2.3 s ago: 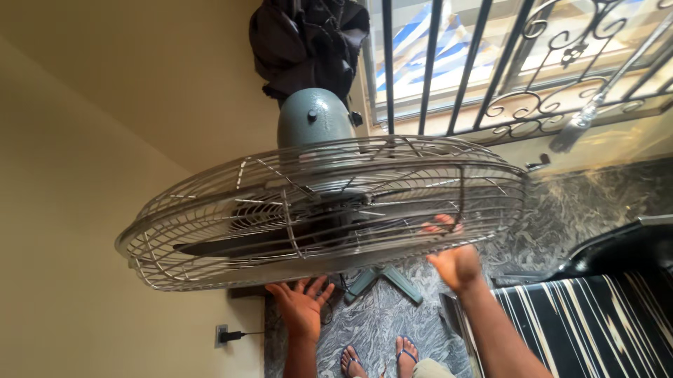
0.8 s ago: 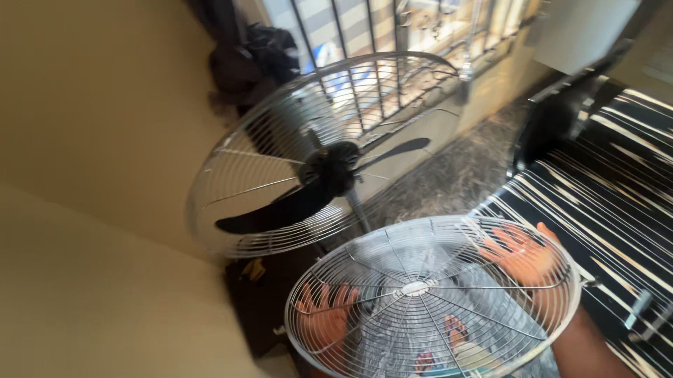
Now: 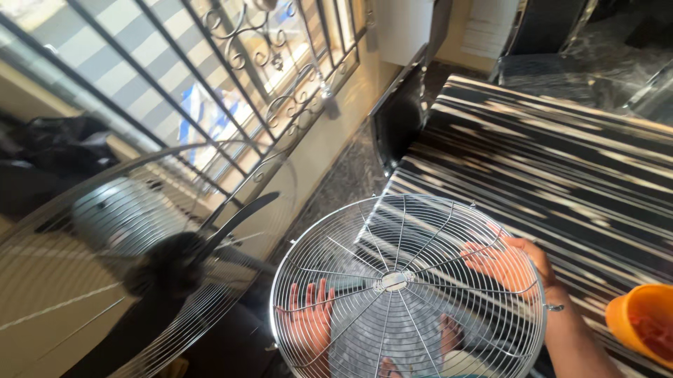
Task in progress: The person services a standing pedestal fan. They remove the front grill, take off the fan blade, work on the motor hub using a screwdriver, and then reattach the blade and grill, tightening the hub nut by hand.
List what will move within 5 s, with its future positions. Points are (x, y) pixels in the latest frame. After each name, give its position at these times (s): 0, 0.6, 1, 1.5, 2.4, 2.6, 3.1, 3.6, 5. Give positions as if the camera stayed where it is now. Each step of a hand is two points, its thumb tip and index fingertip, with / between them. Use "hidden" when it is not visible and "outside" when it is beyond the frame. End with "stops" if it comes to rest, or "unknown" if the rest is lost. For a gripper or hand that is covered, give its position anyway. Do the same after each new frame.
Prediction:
round wire front fan grill: (405, 286) (454, 238) (481, 209) (499, 196) (570, 189) (575, 193) (581, 195) (557, 185) (557, 185)
left hand: (274, 305)/(296, 282) (353, 252)/(377, 238) (433, 230)/(409, 209) (443, 189)/(426, 169) (500, 184)/(504, 187) (503, 180)/(506, 183) (503, 181)/(509, 182) (484, 184)/(496, 184) (293, 303)/(306, 276)
right hand: (508, 234)/(478, 227) (595, 208)/(569, 198) (616, 214)/(608, 205) (587, 255)/(591, 250) (628, 225)/(640, 234) (628, 225)/(645, 236) (626, 233)/(632, 238) (519, 248)/(532, 243) (362, 258)/(356, 257)

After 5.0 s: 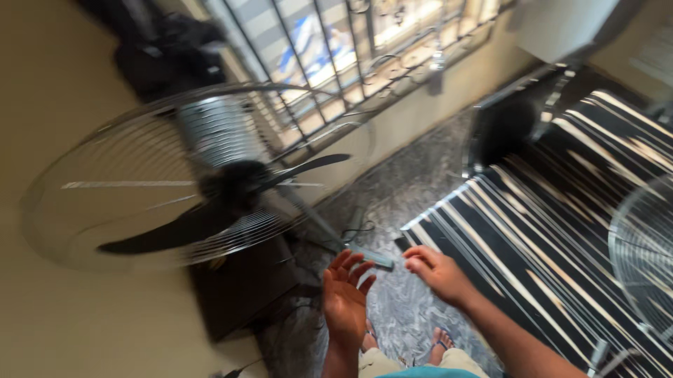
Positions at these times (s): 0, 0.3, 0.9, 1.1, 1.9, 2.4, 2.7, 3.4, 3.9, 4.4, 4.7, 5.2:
black fan blade: (233, 191) (233, 191) (233, 191) (233, 191) (233, 191) (265, 202) (268, 202) stops
dark-handled screwdriver: (598, 357) (598, 357) (598, 357) (598, 357) (416, 218) (224, 177) (219, 170) (207, 169) (209, 171) (202, 168) stops
left hand: (325, 271)/(346, 252) (265, 263)/(288, 241) (365, 236)/(393, 229) (422, 240)/(450, 237) (330, 234)/(352, 220) (239, 217)/(252, 198) (247, 211)/(254, 194) (257, 214)/(260, 198) (256, 215)/(257, 199) stops
right hand: (407, 259)/(401, 254) (482, 263)/(489, 259) (614, 339)/(626, 327) (623, 335)/(625, 334) (413, 220)/(411, 214) (234, 192)/(231, 173) (230, 185)/(233, 171) (226, 186)/(228, 163) (225, 183)/(228, 166) (224, 179)/(222, 163) (225, 184)/(220, 162) (226, 179)/(218, 156)

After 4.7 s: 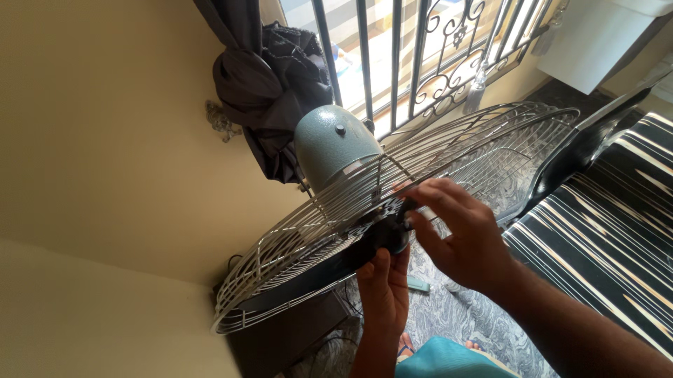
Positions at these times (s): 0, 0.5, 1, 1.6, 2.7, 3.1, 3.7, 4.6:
right hand: (403, 220)/(401, 194) (407, 215)/(403, 187) (401, 223)/(403, 197) (402, 224)/(404, 199) (408, 219)/(415, 197) (403, 222)/(404, 200) (406, 224)/(397, 204) (406, 219)/(396, 196)

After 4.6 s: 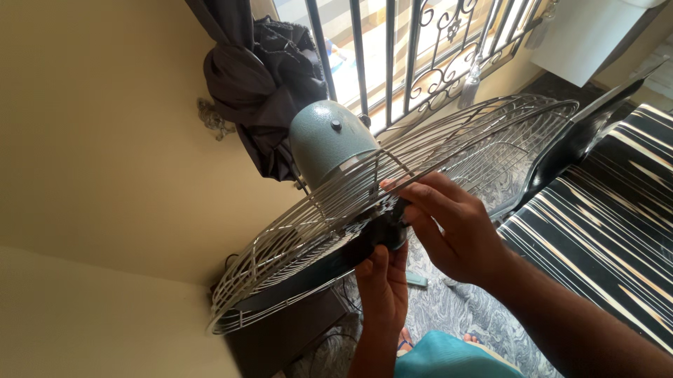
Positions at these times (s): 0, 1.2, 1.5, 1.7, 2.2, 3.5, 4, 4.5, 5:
dark-handled screwdriver: (401, 208) (404, 206) (399, 208) (405, 208) (411, 198) (408, 199) (404, 202) (414, 197) (415, 205)
left hand: (380, 247)/(370, 229) (381, 247)/(370, 226) (382, 246)/(370, 225) (382, 247)/(374, 226) (382, 247)/(370, 227) (383, 248)/(372, 228) (383, 247)/(373, 228) (382, 248)/(373, 225) (385, 255)/(382, 236)
right hand: (403, 213)/(392, 190) (391, 220)/(394, 194) (401, 215)/(396, 197) (392, 218)/(406, 202) (405, 207)/(409, 191) (399, 211)/(406, 190) (395, 213)/(403, 193) (402, 206)/(411, 183) (412, 214)/(411, 188)

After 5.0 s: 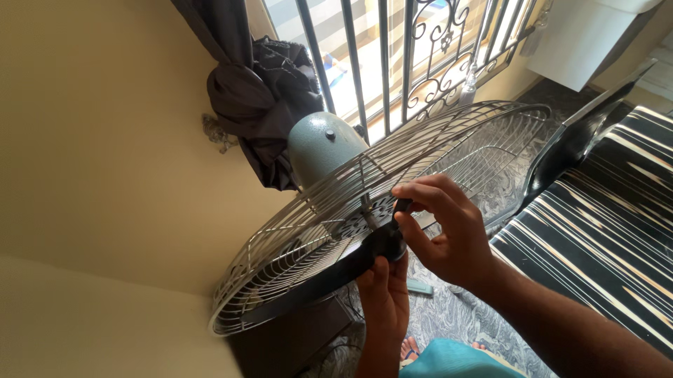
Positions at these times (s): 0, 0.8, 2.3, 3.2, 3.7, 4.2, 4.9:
black fan blade: (385, 244) (454, 275) outside outside outside stops
dark-handled screwdriver: (402, 207) (519, 253) hidden hidden hidden hidden outside
left hand: (380, 259)/(377, 240) (469, 288)/(451, 258) outside outside outside outside outside
right hand: (399, 215)/(397, 190) (517, 258)/(511, 247) outside outside outside outside outside

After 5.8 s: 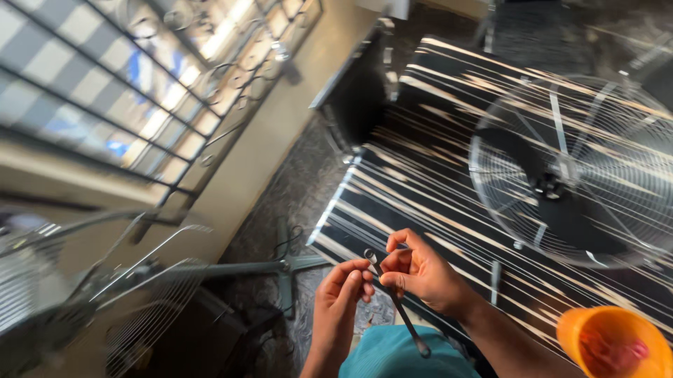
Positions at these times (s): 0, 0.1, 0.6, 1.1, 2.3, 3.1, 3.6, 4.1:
metal ring spanner: (400, 305) (376, 313) (246, 361) (141, 356) (79, 314) (44, 300) (59, 295) (85, 291)
left hand: (356, 274)/(367, 266) (337, 279)/(349, 279) (216, 320)/(225, 323) (152, 355)/(160, 348) (75, 320)/(100, 329) (55, 319)/(82, 307) (72, 317)/(88, 311) (94, 316)/(108, 321)
right hand: (386, 280)/(388, 252) (361, 288)/(365, 266) (244, 315)/(245, 312) (163, 365)/(164, 355) (121, 299)/(110, 306) (92, 297)/(83, 303) (102, 295)/(92, 298) (120, 297)/(115, 291)

